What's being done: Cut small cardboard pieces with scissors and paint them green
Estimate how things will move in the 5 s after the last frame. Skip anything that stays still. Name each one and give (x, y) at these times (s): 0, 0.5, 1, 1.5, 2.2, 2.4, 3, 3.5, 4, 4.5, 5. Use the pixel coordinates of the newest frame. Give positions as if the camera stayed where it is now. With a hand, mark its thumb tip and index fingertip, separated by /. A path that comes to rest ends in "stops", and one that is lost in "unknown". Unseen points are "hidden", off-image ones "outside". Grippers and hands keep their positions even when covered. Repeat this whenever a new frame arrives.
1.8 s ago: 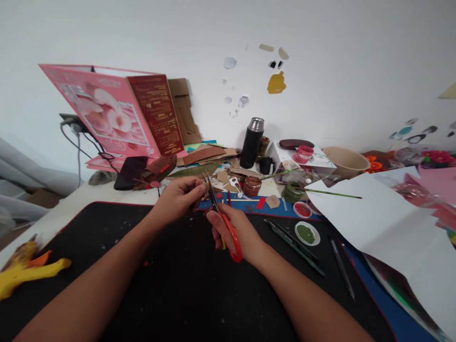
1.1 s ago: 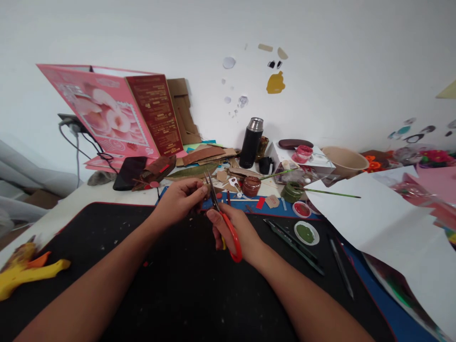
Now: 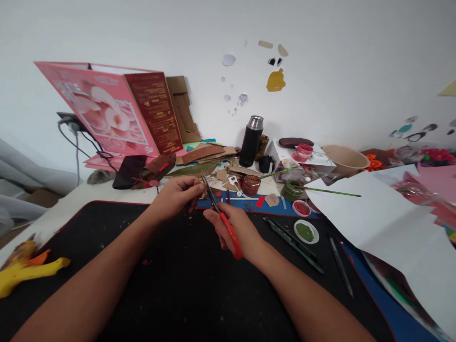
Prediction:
scissors with red and yellow handles: (220, 215) (220, 216) (222, 216) (223, 216) (221, 215) (221, 215) (221, 214) (220, 214) (222, 214) (220, 215) (233, 206)
small round cardboard piece: (203, 189) (201, 187) (204, 187) (205, 187) (202, 187) (200, 186) (197, 187) (200, 186) (202, 189) (201, 191) (212, 202)
left hand: (208, 186)/(198, 199) (205, 183)/(193, 196) (211, 185)/(200, 199) (211, 185)/(200, 200) (208, 186)/(196, 200) (205, 183)/(194, 195) (202, 182)/(190, 197) (204, 185)/(191, 198) (206, 188)/(192, 201) (207, 189)/(194, 202) (216, 204)/(207, 214)
right hand: (201, 212)/(211, 223) (202, 212)/(212, 224) (203, 211)/(209, 220) (203, 210)/(213, 223) (202, 212)/(212, 224) (201, 213)/(211, 226) (205, 208)/(210, 220) (209, 214)/(202, 212) (207, 206)/(206, 216) (201, 211)/(205, 221) (215, 198)/(216, 203)

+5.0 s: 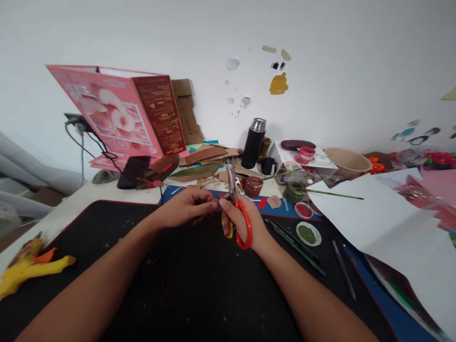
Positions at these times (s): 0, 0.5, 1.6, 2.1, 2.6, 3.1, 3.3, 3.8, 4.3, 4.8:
scissors with red and yellow handles: (236, 207) (239, 205) (239, 204) (246, 197) (244, 199) (244, 201) (242, 202) (245, 204) (245, 208) (218, 201)
small round cardboard piece: (217, 202) (219, 203) (217, 201) (219, 223) stops
left hand: (220, 205)/(210, 215) (221, 214)/(218, 199) (218, 207)/(217, 197) (216, 227)/(222, 225) (214, 221)/(222, 215) (205, 206)/(207, 198) (195, 213)/(201, 205) (209, 193)/(208, 190) (229, 186)/(232, 193) (200, 171)/(194, 185)
right hand: (219, 199)/(220, 204) (222, 197)/(226, 201) (223, 197)/(226, 200) (233, 191)/(235, 195) (231, 192)/(231, 196) (228, 193)/(229, 197) (225, 195)/(226, 200) (222, 197)/(224, 201) (214, 205)/(217, 207) (210, 218)/(203, 212)

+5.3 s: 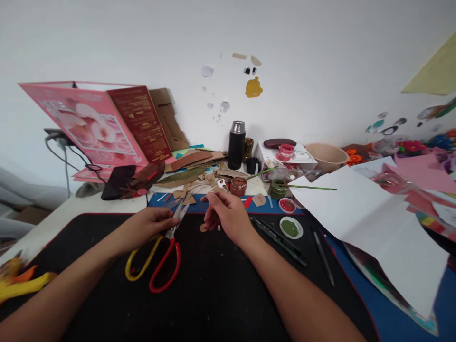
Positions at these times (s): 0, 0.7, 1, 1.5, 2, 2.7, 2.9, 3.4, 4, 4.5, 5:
left hand: (184, 221)/(171, 229) (179, 220)/(165, 232) (179, 220)/(168, 231) (178, 225)/(165, 235) (192, 227)/(194, 221) (199, 208)/(197, 206) (186, 196)/(186, 192) (161, 191)/(163, 185) (162, 192)/(163, 187) (164, 192)/(168, 185) (192, 205)/(194, 195)
right hand: (206, 191)/(203, 202) (199, 198)/(199, 208) (194, 207)/(195, 215) (192, 211)/(192, 218) (196, 203)/(197, 212) (198, 202)/(199, 211) (193, 207)/(195, 216) (193, 214)/(194, 222) (190, 221)/(191, 225) (190, 220)/(191, 226) (198, 205)/(198, 211)

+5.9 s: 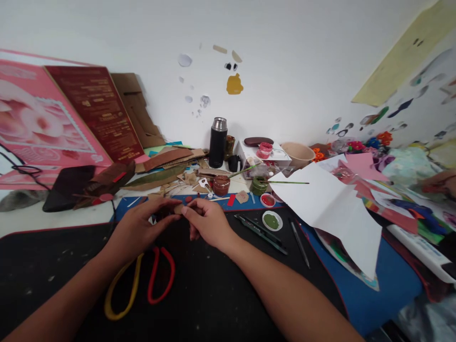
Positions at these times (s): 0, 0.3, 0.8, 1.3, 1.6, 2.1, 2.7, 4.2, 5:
small round cardboard piece: (179, 210) (176, 211) (177, 212) (175, 208) (170, 205) (166, 200) (167, 199) (170, 201) (171, 201)
green paintbrush: (285, 182) (285, 182) (285, 182) (285, 182) (285, 182) (285, 182) (285, 182) (289, 172) (290, 175)
left hand: (180, 214)/(181, 203) (178, 216)/(179, 205) (178, 216)/(180, 208) (176, 212)/(179, 205) (171, 209)/(172, 203) (167, 206)/(168, 200) (166, 205)/(167, 198) (171, 209)/(172, 202) (171, 209)/(172, 202)
right hand: (179, 208)/(183, 213) (178, 211)/(181, 216) (176, 210)/(182, 216) (180, 201)/(186, 212) (210, 178)/(209, 193) (244, 181)/(241, 196) (279, 180)/(276, 191) (293, 159)/(287, 171) (303, 161)/(293, 173)

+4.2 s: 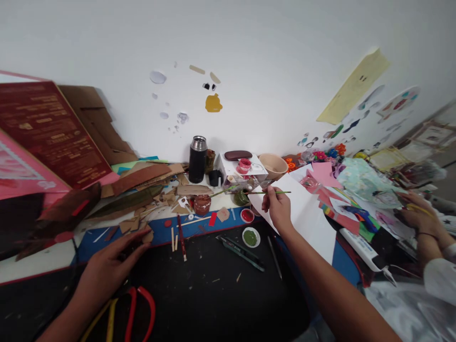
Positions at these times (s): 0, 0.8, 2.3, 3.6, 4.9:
small round cardboard piece: (147, 237) (148, 236) hidden (186, 288) (186, 288)
green paintbrush: (265, 193) (266, 193) (216, 242) (219, 241) (214, 244)
paint-streaked cardboard rectangle: (194, 190) (194, 190) (194, 190) (179, 210) (189, 283)
left hand: (149, 245)/(149, 231) (149, 244)/(150, 231) (162, 237)/(161, 235) (155, 220)/(156, 219) (152, 314)/(169, 309)
right hand: (268, 184)/(263, 192) (276, 184)/(269, 192) (230, 222)/(225, 234) (234, 223)/(229, 235) (227, 224)/(223, 237)

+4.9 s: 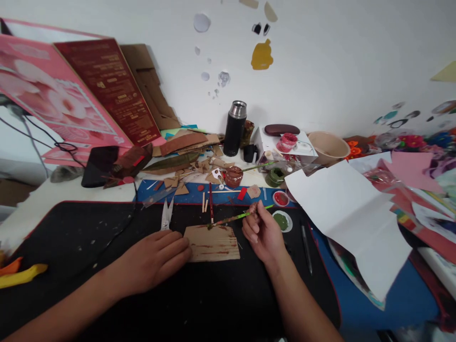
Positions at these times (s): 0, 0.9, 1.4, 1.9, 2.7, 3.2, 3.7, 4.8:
small round cardboard piece: (209, 245) (209, 245) hidden hidden hidden (211, 228) stops
green paintbrush: (240, 216) (237, 215) (238, 216) (237, 216) (237, 217) (254, 220) (248, 221) (245, 225)
paint-streaked cardboard rectangle: (212, 242) (212, 230) (212, 232) (213, 239) stops
left hand: (180, 255)/(193, 257) (186, 234)/(177, 240) (204, 253)/(200, 256) (202, 290)/(208, 280) (208, 237)/(211, 225) (208, 233)/(212, 225) stops
right hand: (257, 200)/(251, 212) (254, 201)/(247, 212) (254, 201)/(248, 212) (253, 201)/(247, 213) (253, 201)/(245, 214) (267, 204)/(260, 220) (251, 209)/(245, 224) (245, 216)/(240, 233)

